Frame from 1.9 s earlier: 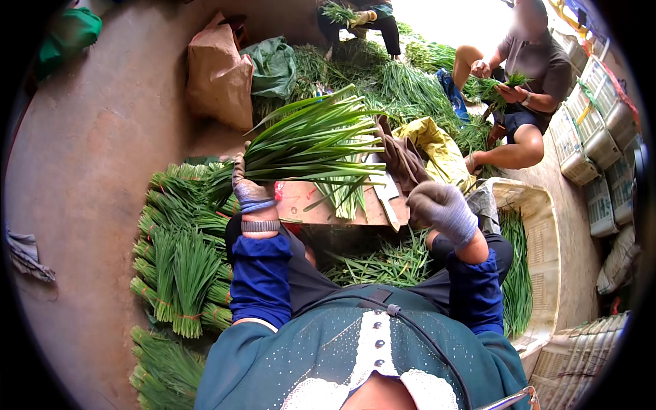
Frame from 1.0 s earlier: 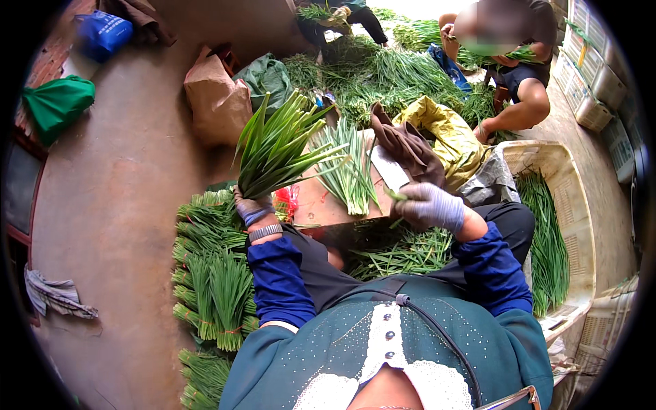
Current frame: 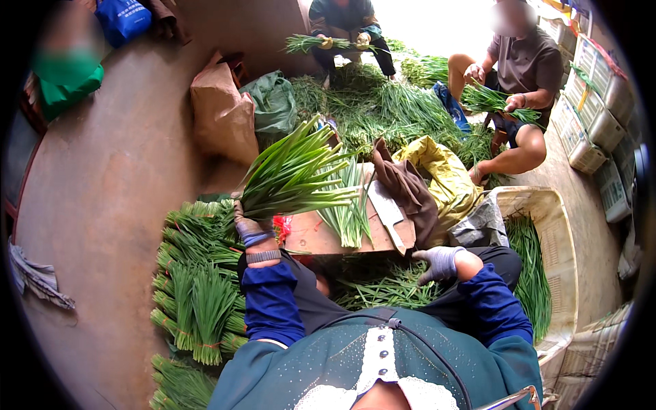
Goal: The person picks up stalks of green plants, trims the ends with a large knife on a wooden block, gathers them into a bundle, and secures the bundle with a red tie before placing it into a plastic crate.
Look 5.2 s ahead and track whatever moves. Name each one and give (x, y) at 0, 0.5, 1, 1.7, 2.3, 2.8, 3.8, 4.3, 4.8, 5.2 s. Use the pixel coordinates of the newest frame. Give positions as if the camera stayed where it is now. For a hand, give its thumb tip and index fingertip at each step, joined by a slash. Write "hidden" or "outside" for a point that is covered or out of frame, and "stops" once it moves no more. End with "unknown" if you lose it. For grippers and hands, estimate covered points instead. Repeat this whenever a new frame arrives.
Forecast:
bunch of green chives: (292, 174) (310, 188) (303, 187) (388, 227) (417, 200) (374, 203) (390, 228) (368, 227) (361, 220) (374, 224)
left hand: (234, 200)/(245, 187) (248, 196)/(259, 184) (243, 199)/(249, 191) (392, 265)/(403, 260) (399, 235)/(404, 210) (385, 227)/(386, 215) (394, 258)/(402, 239) (366, 250)/(382, 246) (360, 242)/(375, 237) (369, 251)/(385, 249)
right hand: (422, 275)/(412, 254) (357, 195)/(361, 176) (405, 266)/(409, 262) (406, 208)/(373, 211) (422, 229)/(402, 216) (404, 234)/(406, 232) (454, 173)/(449, 170) (558, 145)/(556, 138) (400, 252)/(395, 242) (414, 171)/(410, 172)

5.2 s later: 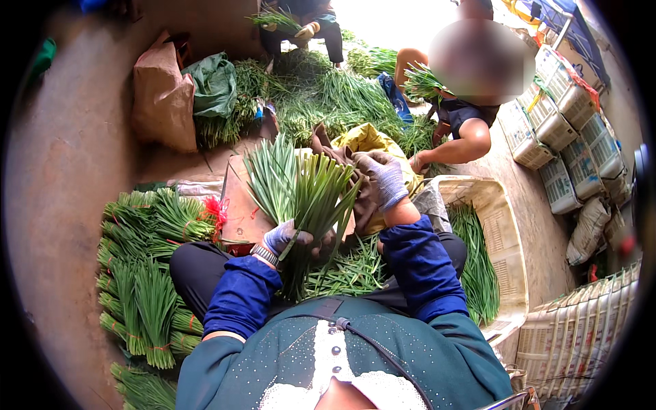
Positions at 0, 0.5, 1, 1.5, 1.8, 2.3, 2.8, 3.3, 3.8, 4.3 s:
bunch of green chives: (316, 210) (304, 205) (335, 232) (344, 243) (346, 248) (379, 198) (325, 198) (307, 167) (269, 136) (284, 177)
left hand: (311, 238)/(327, 236) (303, 229)/(318, 222) (343, 251)/(346, 256) (342, 255)/(357, 260) (340, 264)/(361, 266) (338, 262)/(337, 257) (314, 202)/(349, 198) (326, 196)/(329, 191) (291, 169)/(297, 162) (279, 211)/(277, 214)
right hand: (358, 157)/(353, 158) (381, 233)/(377, 214) (358, 186)/(341, 164) (362, 197)/(341, 170) (364, 206)/(336, 179) (403, 132)/(402, 110) (317, 272)/(305, 270) (334, 239)/(357, 194) (304, 208)/(307, 195) (293, 219)/(304, 223)

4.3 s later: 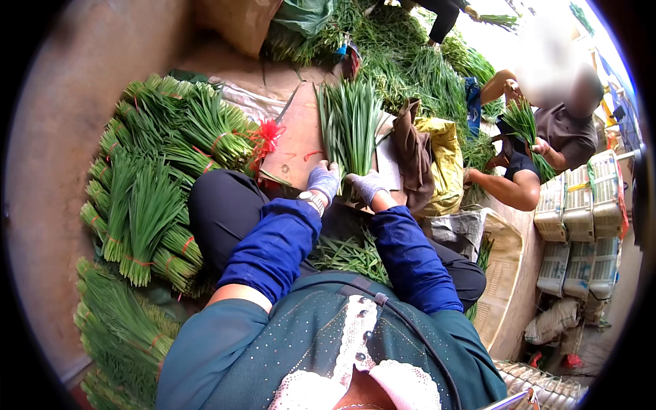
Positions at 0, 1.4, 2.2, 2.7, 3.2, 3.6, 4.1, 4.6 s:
bunch of green chives: hidden (450, 262) (450, 262) (450, 262) (477, 266) (486, 255) (494, 241) (561, 236)
left hand: (334, 164)/(328, 165) (379, 193)/(391, 168) (414, 212)/(432, 196) (455, 219)/(475, 211) (490, 257)/(481, 239) (496, 266)/(503, 236) (515, 224)/(515, 213) (564, 200)/(567, 180)
right hand: (347, 180)/(354, 188) (470, 302)/(471, 300) (470, 252)/(480, 256) (457, 255)/(475, 254) (473, 266)/(484, 265) (476, 256)/(484, 252) (471, 264)/(485, 255) (512, 284)/(508, 256)

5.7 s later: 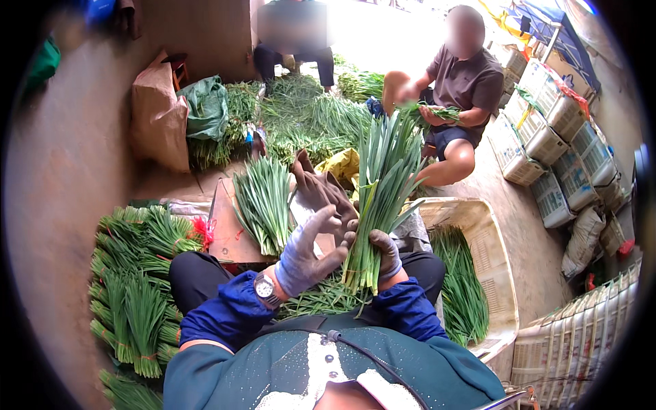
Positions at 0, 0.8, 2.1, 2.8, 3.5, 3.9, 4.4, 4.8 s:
bunch of green chives: (381, 200) (381, 229) (319, 217) (282, 222) (277, 212) (271, 238) (269, 241) (259, 231)
left hand: (346, 254)/(330, 206) (368, 218)/(368, 199) (316, 227)/(333, 212) (276, 205)/(283, 181) (300, 220)/(287, 197) (238, 200)/(236, 190) (228, 207)/(229, 202) (212, 206)/(211, 200)
right hand: (374, 234)/(354, 223) (374, 256)/(357, 243) (321, 270)/(312, 246) (307, 275)/(295, 244) (291, 248)/(296, 220) (355, 221)/(349, 203) (340, 248)/(335, 218) (359, 236)/(356, 235)

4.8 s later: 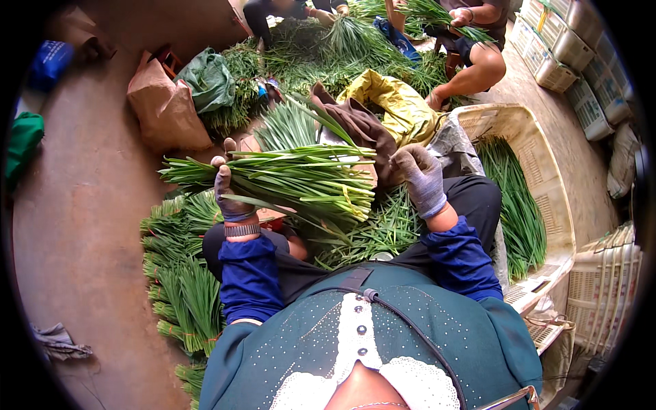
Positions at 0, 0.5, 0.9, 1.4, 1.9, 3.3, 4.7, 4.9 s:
bunch of green chives: (282, 179) (276, 186) (255, 186) (262, 190) (269, 192) (254, 190) (252, 185) (251, 182)
left hand: (223, 170)/(220, 164) (225, 181)/(217, 173) (194, 188)/(186, 181) (209, 187)/(201, 180) (231, 184)/(224, 171) (188, 192)/(182, 188) (226, 188)/(217, 178) (232, 191)/(224, 179)
right hand: (393, 157)/(390, 156) (355, 180)/(360, 177) (385, 212)/(390, 202) (369, 159)/(358, 141) (349, 174)/(348, 166) (384, 168)/(389, 164) (311, 193)/(301, 171) (305, 184)/(300, 173)

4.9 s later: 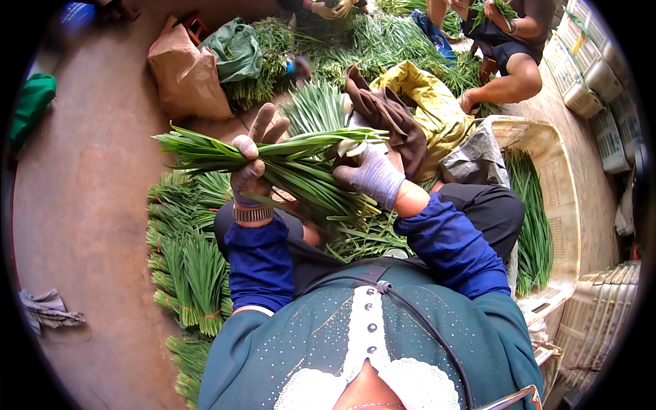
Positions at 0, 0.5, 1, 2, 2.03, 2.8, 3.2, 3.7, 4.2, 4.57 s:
bunch of green chives: (284, 162) (284, 166) (274, 159) (290, 160) (291, 159) (295, 152) (297, 149) (279, 148) (281, 153) (274, 148)
left hand: (261, 169)/(253, 155) (251, 162)/(242, 152) (233, 160)/(220, 151) (215, 156)/(211, 148) (216, 154)/(212, 144) (223, 151)/(218, 144) (224, 147)/(229, 136) (209, 154)/(216, 148) (211, 150)/(218, 144) (208, 153)/(211, 147)
right hand: (336, 170)/(332, 158) (422, 156)/(408, 135) (359, 196)/(363, 179) (382, 188)/(348, 163) (382, 184)/(347, 162) (364, 169)/(355, 148) (365, 172)/(352, 150) (396, 191)/(385, 174) (381, 136)/(374, 134) (389, 155)/(384, 142)

